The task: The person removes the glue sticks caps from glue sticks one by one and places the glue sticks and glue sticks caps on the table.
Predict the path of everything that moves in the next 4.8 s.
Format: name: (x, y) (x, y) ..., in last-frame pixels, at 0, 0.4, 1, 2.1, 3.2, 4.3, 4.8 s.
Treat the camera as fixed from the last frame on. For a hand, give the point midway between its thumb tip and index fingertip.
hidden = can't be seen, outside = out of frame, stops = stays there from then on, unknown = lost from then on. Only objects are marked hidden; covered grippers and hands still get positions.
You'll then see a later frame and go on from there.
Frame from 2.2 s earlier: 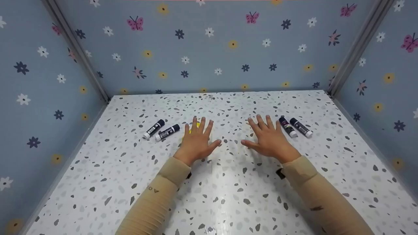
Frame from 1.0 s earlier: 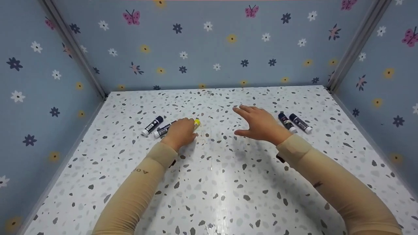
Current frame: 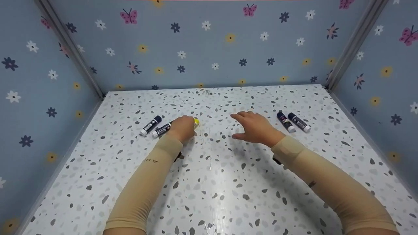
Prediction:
yellow glue stick: (195, 123) (200, 115) (210, 108) (220, 112) (226, 129) stops
yellow glue stick cap: hidden hidden (213, 121) (227, 125) (234, 130) stops
left hand: (189, 127) (195, 118) (208, 108) (218, 111) (217, 125) (216, 129) (215, 130)
right hand: (227, 123) (226, 118) (225, 115) (222, 121) (225, 130) stops

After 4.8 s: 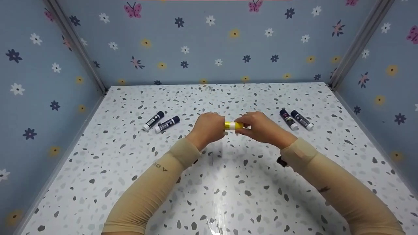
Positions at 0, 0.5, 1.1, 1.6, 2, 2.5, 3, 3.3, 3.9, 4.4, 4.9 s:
yellow glue stick: (227, 125) (220, 123) (212, 123) (211, 129) (209, 133) (214, 137) (218, 136) (220, 142) (221, 159) (216, 169) (215, 171)
yellow glue stick cap: (239, 125) (244, 127) (243, 141) (242, 160) (243, 170) (243, 176) stops
left hand: (217, 126) (209, 124) (208, 127) (211, 133) (212, 136) (213, 139) (216, 137) (219, 140) (219, 158) (214, 169) (211, 171)
right hand: (230, 127) (237, 130) (236, 140) (237, 159) (238, 168) (239, 176) stops

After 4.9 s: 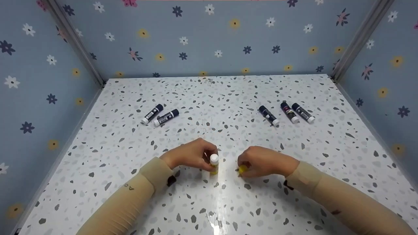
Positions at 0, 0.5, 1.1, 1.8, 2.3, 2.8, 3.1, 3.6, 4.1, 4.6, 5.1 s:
navy glue stick: (166, 117) (166, 117) (166, 117) (166, 117) (168, 116) (169, 115) (169, 116) (169, 114) (169, 114) (184, 106) (207, 107)
navy glue stick cap: (176, 112) (176, 112) (176, 112) (176, 112) (176, 113) (176, 113) (176, 113) (175, 112) (175, 111) (190, 104) (213, 106)
left hand: (211, 165) (210, 164) (205, 152) (197, 132) (181, 112) (169, 114) (167, 116) (165, 113) (166, 112) (178, 109) (198, 106)
right hand: (237, 170) (235, 168) (237, 156) (239, 150) (238, 136) (229, 122) (229, 118) (228, 121) (229, 119) (230, 112) (227, 108)

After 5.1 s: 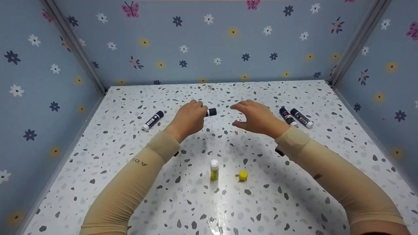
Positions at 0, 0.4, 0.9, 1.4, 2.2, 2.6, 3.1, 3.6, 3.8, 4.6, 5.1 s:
navy glue stick: (206, 113) (222, 118) (224, 118) (223, 120) (222, 123) (221, 124) (212, 123) (209, 123) (209, 123) (211, 129) (212, 129)
navy glue stick cap: (212, 112) (229, 118) (231, 118) (231, 120) (230, 123) (231, 124) (238, 128) (240, 141) (241, 144) (241, 157) (242, 158)
left hand: (198, 112) (213, 116) (215, 115) (215, 117) (215, 124) (212, 125) (205, 125) (207, 126) (208, 125) (207, 131) (208, 131)
right hand: (227, 114) (224, 116) (224, 118) (223, 120) (223, 123) (224, 123) (232, 128) (236, 140) (236, 144) (237, 156) (236, 158)

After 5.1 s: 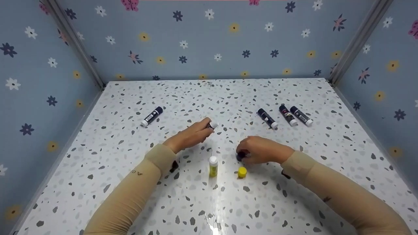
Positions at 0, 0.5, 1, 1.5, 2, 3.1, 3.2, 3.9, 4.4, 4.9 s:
navy glue stick: (211, 125) (211, 127) (213, 139) (212, 147) stops
left hand: (207, 128) (209, 128) (210, 137) (210, 148) (210, 149) (207, 147) (207, 146) (204, 134) (203, 126) (201, 124)
right hand: (235, 155) (236, 156) (235, 156) (236, 157) (236, 157) (234, 153) (235, 152) (241, 132) (250, 115) (257, 107)

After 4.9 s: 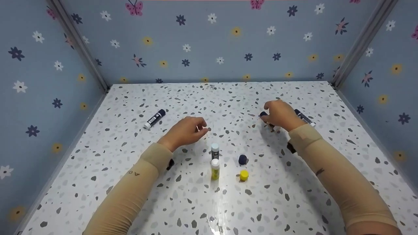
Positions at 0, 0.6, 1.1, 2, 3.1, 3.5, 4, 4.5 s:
navy glue stick: (267, 119) (263, 116) (263, 115) (261, 109) (245, 109) (234, 113) (230, 113) (226, 118)
left hand: (203, 126) (199, 126) (198, 127) (199, 121) (211, 112) (221, 115) (220, 116) (212, 115)
right hand: (259, 110) (261, 115) (262, 115) (259, 111) (241, 102) (233, 105) (230, 107) (229, 111)

